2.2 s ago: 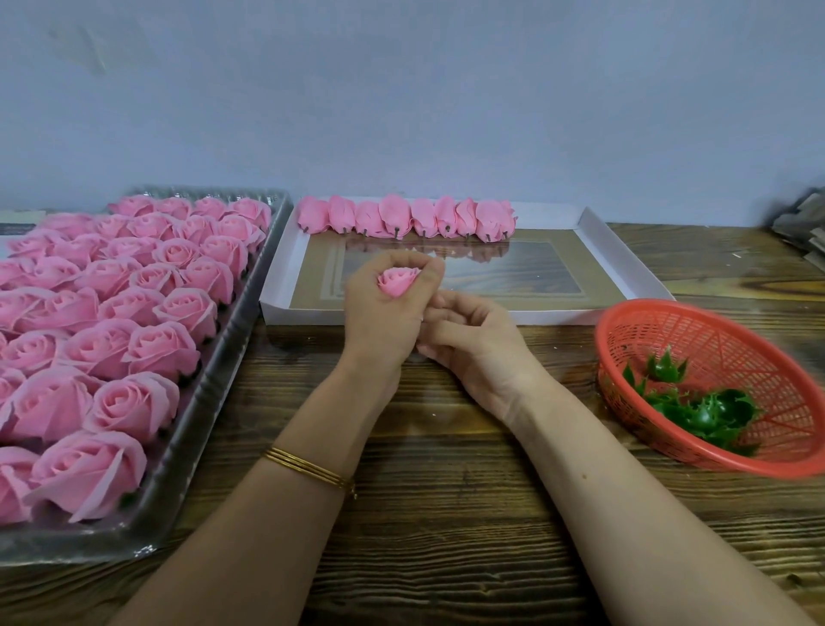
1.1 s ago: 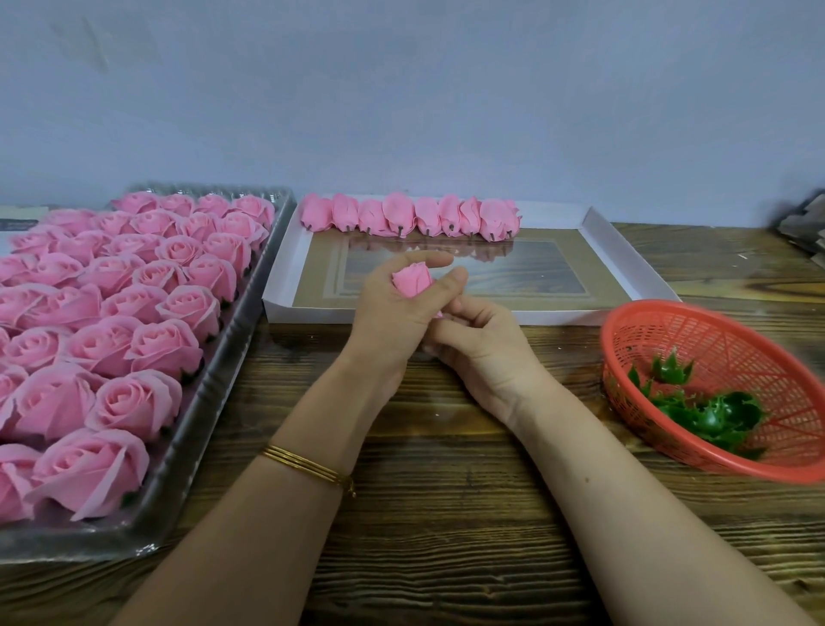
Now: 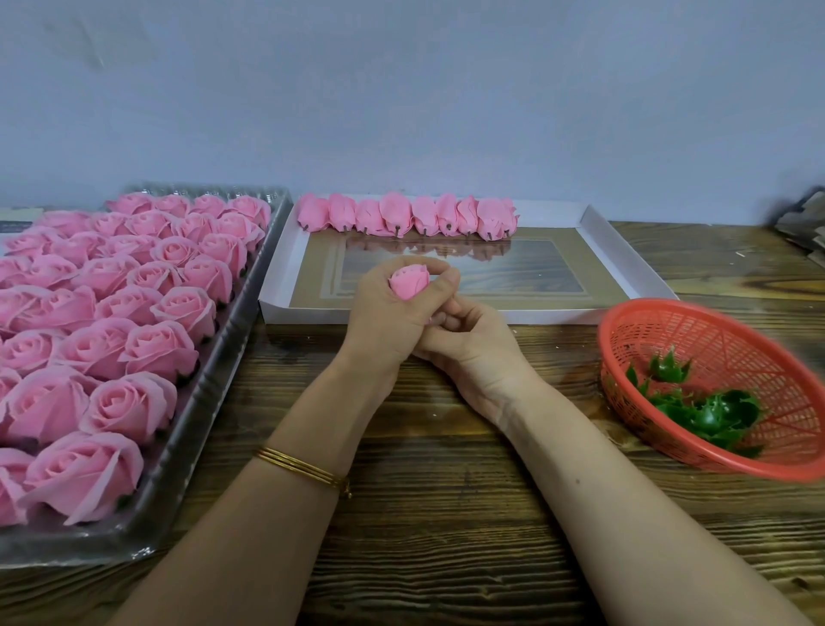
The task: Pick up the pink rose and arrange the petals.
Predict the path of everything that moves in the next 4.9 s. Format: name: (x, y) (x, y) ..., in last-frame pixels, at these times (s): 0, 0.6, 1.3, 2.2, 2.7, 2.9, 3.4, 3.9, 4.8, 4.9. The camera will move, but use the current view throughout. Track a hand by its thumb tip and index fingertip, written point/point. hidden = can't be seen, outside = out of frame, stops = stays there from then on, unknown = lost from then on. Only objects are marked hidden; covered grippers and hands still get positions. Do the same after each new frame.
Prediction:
pink rose: (410, 285) (407, 283) (431, 304) (432, 303) (410, 284) stops
left hand: (454, 277)/(451, 275) (453, 278)/(453, 271) (459, 311)/(459, 283) (453, 314)/(462, 292) (453, 271)/(436, 289) (456, 266)/(431, 292) (458, 272)/(437, 279) (459, 270)/(451, 281) (453, 274)/(449, 276) (460, 273)/(453, 274)
right hand: (401, 342)/(401, 307) (421, 324)/(416, 314) (429, 288)/(417, 295) (420, 296)/(412, 296) (408, 345)/(404, 308) (403, 344)/(409, 305) (397, 340)/(407, 316) (405, 336)/(409, 314) (397, 338)/(406, 303) (401, 333)/(401, 306)

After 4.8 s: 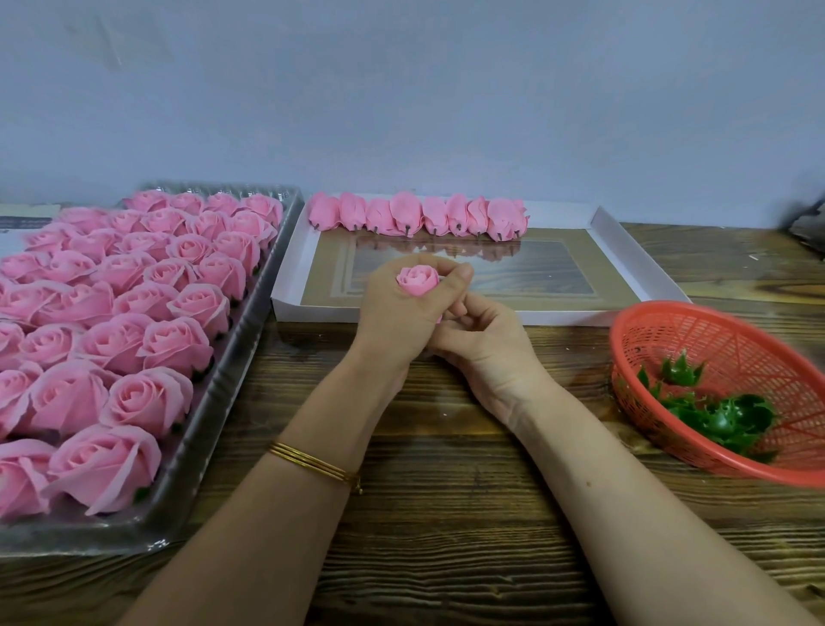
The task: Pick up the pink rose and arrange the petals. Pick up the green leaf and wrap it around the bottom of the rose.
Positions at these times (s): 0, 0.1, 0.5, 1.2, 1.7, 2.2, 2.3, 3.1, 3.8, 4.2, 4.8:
pink rose: (419, 284) (419, 283) (415, 283) (420, 285) (418, 283) (437, 302) (439, 303) (430, 299) (420, 291) stops
left hand: (465, 274)/(462, 276) (473, 273)/(466, 275) (463, 264)/(461, 264) (467, 269)/(470, 267) (462, 275)/(455, 264) (458, 317)/(468, 271) (457, 318)/(470, 272) (453, 301)/(462, 275) (457, 274)/(452, 264) stops
right hand: (409, 337)/(419, 303) (413, 332)/(413, 305) (413, 335)/(419, 302) (407, 340)/(414, 298) (456, 309)/(442, 305) (434, 290)/(420, 298) (435, 291)/(423, 296) (429, 283)/(418, 296) (554, 252)/(555, 252) (651, 299)/(638, 295) (656, 369)/(665, 356)

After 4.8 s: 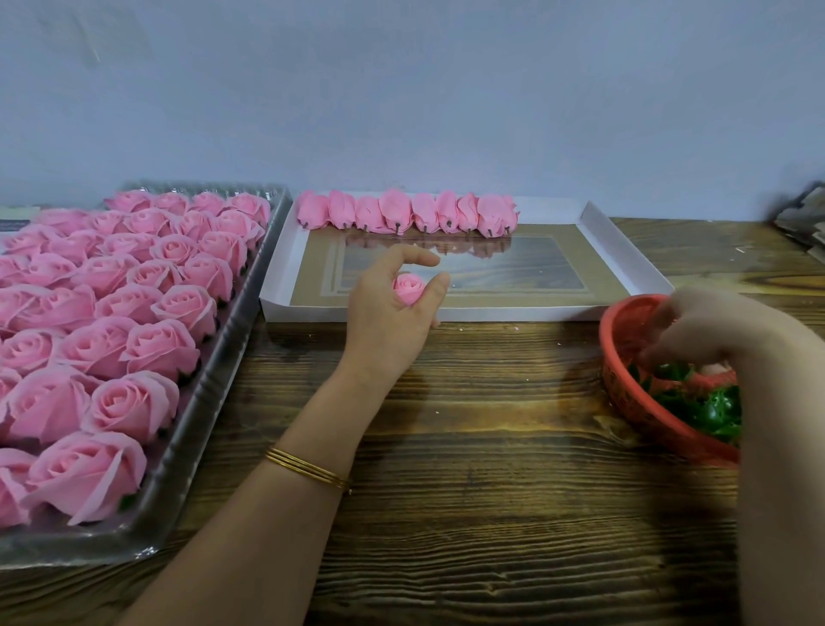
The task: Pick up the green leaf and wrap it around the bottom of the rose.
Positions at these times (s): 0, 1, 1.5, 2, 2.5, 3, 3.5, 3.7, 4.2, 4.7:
pink rose: (409, 289) (408, 290) (407, 291) (407, 289) (397, 282) (382, 275) (388, 280) (389, 280) (392, 280) (396, 280)
green plastic leaf calyx: (670, 368) (669, 352) (654, 300) (516, 298) (446, 333) (421, 341) (409, 324) (410, 321) (412, 319) (416, 316)
left hand: (446, 270)/(441, 260) (446, 272)/(441, 260) (447, 274)/(440, 260) (443, 271)/(438, 259) (428, 263)/(431, 261) (412, 245)/(413, 247) (415, 250)/(424, 252) (417, 251)/(427, 252) (419, 249)/(429, 253) (425, 251)/(438, 255)
right hand: (646, 362)/(655, 349) (638, 338)/(651, 350) (661, 308)/(637, 296) (533, 292)/(515, 290) (464, 335)/(440, 333) (432, 340)/(406, 331) (414, 334)/(394, 323) (410, 335)/(393, 316) (396, 336)/(400, 310) (399, 338)/(403, 305)

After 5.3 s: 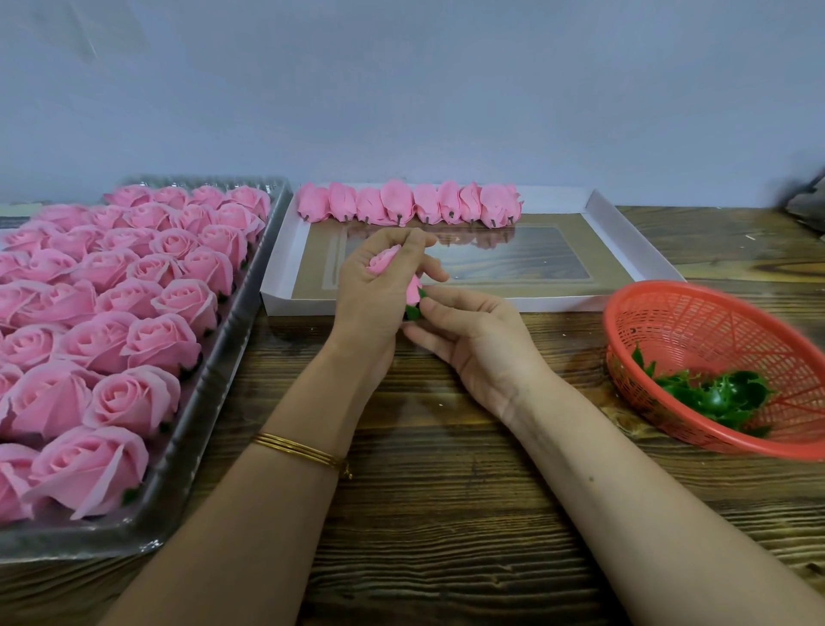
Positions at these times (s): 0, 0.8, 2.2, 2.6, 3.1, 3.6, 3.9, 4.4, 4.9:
left hand: (422, 236)/(437, 244) (415, 234)/(432, 243) (416, 232)/(434, 248) (418, 232)/(438, 246) (418, 235)/(439, 248) (414, 231)/(437, 248) (418, 231)/(442, 249) (421, 236)/(444, 252) (424, 238)/(449, 260)

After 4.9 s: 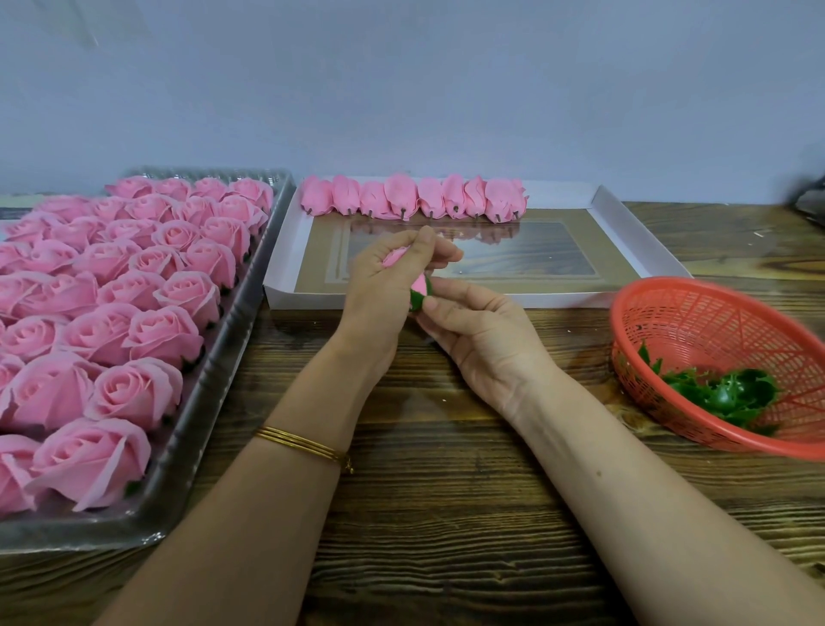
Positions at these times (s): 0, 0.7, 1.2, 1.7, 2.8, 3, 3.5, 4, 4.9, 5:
pink rose: (405, 268) (410, 272) (414, 274) (418, 275) (432, 258) (430, 258) (428, 265) (421, 256) (449, 295) (455, 290)
left hand: (429, 232)/(454, 255) (420, 219)/(444, 264) (419, 222)/(443, 270) (426, 228)/(443, 277) (479, 272)/(465, 270) (480, 273)/(481, 274) (472, 271)/(479, 278) (465, 258)/(483, 273) (467, 309)/(491, 310) (475, 302)/(497, 301)
right hand: (421, 308)/(413, 286) (426, 296)/(412, 284) (424, 303)/(417, 282) (422, 307)/(421, 285) (440, 280)/(431, 264) (442, 283)/(424, 263) (441, 299)/(424, 274) (477, 276)/(461, 265) (431, 273)/(423, 269) (425, 279)/(422, 264)

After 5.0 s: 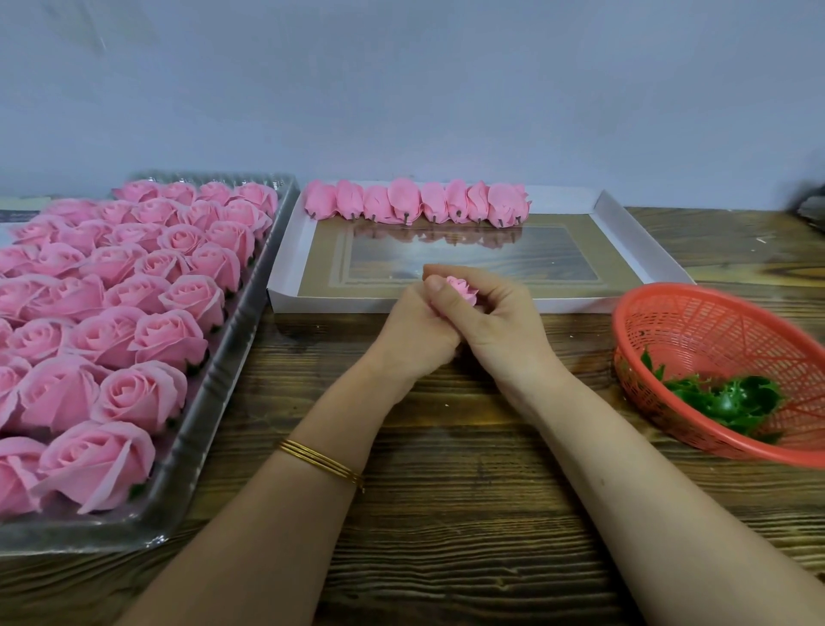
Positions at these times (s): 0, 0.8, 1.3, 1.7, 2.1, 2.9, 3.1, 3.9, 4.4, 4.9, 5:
pink rose: (458, 294) (466, 302) (465, 303) (461, 297) (468, 306) (467, 304) (468, 305) (467, 308) (468, 314) (466, 300) (464, 298)
left hand: (477, 307)/(499, 306) (505, 325)/(490, 335) (508, 340)/(495, 330) (505, 336)/(494, 325) (511, 351)/(479, 350) (506, 344)/(481, 340) (504, 345)/(477, 340) (511, 355)/(496, 341) (496, 347)/(487, 334) (500, 347)/(507, 325) (501, 343)/(496, 322)
right hand: (429, 284)/(425, 269) (471, 268)/(466, 264) (454, 308)/(437, 287) (444, 300)/(421, 277) (477, 275)/(436, 265) (468, 291)/(462, 275) (482, 270)/(477, 260) (455, 329)/(430, 300) (440, 290)/(433, 288) (434, 326)/(429, 291) (434, 321)/(428, 282)

